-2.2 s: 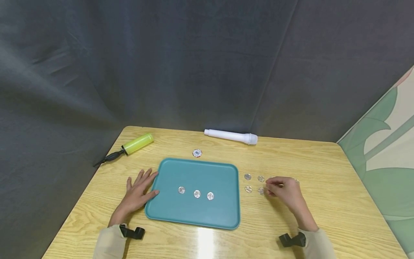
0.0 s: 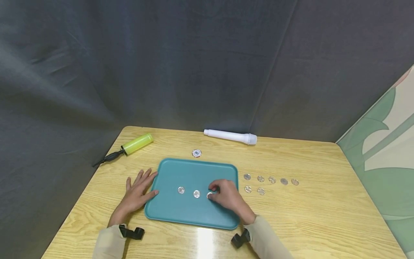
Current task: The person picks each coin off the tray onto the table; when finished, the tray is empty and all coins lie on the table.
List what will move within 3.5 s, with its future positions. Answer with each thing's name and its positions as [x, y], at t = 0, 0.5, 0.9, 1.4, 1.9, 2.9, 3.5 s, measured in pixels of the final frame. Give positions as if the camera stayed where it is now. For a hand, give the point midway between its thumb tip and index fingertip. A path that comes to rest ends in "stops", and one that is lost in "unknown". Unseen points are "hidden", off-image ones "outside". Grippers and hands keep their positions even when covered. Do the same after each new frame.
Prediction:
silver coin: [210, 196] [210, 196] [210, 196] [211, 196] [212, 196] [224, 193] [235, 190]
right hand: [213, 193] [211, 197] [211, 198] [213, 198] [215, 194] [228, 190] [240, 188]

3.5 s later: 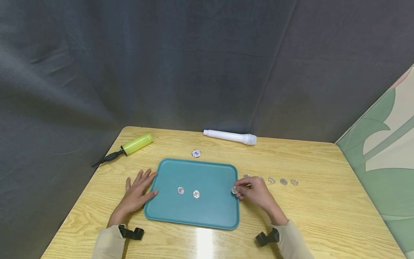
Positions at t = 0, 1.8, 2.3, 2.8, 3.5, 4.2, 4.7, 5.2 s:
silver coin: [235, 190] [275, 193] stops
right hand: [239, 188] [281, 190] [282, 192] [281, 192] [283, 187] [252, 179] [227, 183] [213, 187]

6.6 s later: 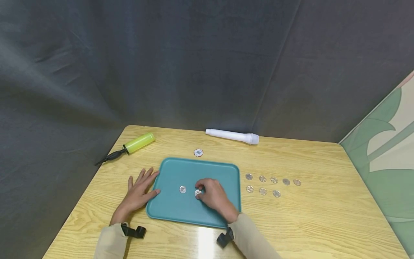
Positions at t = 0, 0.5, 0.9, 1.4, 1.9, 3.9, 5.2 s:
silver coin: [198, 193] [197, 194] [198, 193] [197, 194] [197, 193] [200, 192] [226, 190]
right hand: [200, 193] [200, 193] [199, 194] [198, 194] [198, 193] [204, 189] [230, 188]

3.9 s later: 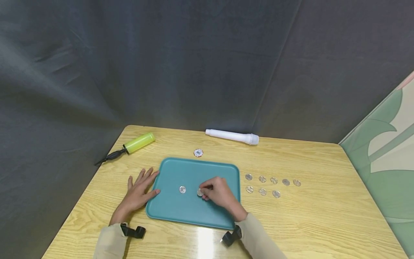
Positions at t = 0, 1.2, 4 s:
silver coin: [200, 192] [225, 190] [289, 195]
right hand: [204, 189] [230, 188] [296, 194]

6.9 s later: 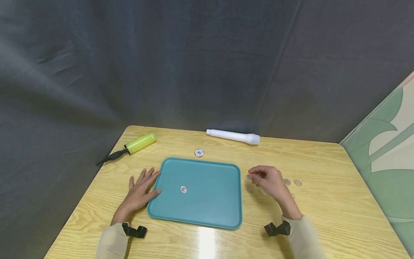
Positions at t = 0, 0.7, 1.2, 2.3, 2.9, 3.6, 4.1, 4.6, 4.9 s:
right hand: [254, 174] [231, 176] [216, 178] [192, 186] [187, 188] stops

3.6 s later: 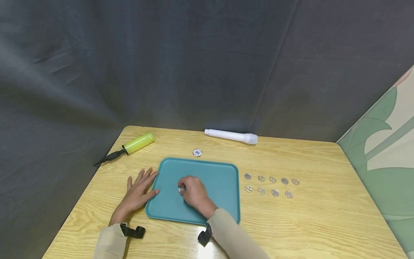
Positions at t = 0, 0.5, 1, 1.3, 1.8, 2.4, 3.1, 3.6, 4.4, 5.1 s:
silver coin: [181, 189] [181, 189] [180, 190] [182, 190] [183, 191] [184, 191] [191, 188] [199, 186] [215, 186] [231, 184]
right hand: [184, 189] [184, 188] [184, 189] [184, 190] [185, 190] [188, 188] [195, 186] [204, 185] [219, 183] [236, 182]

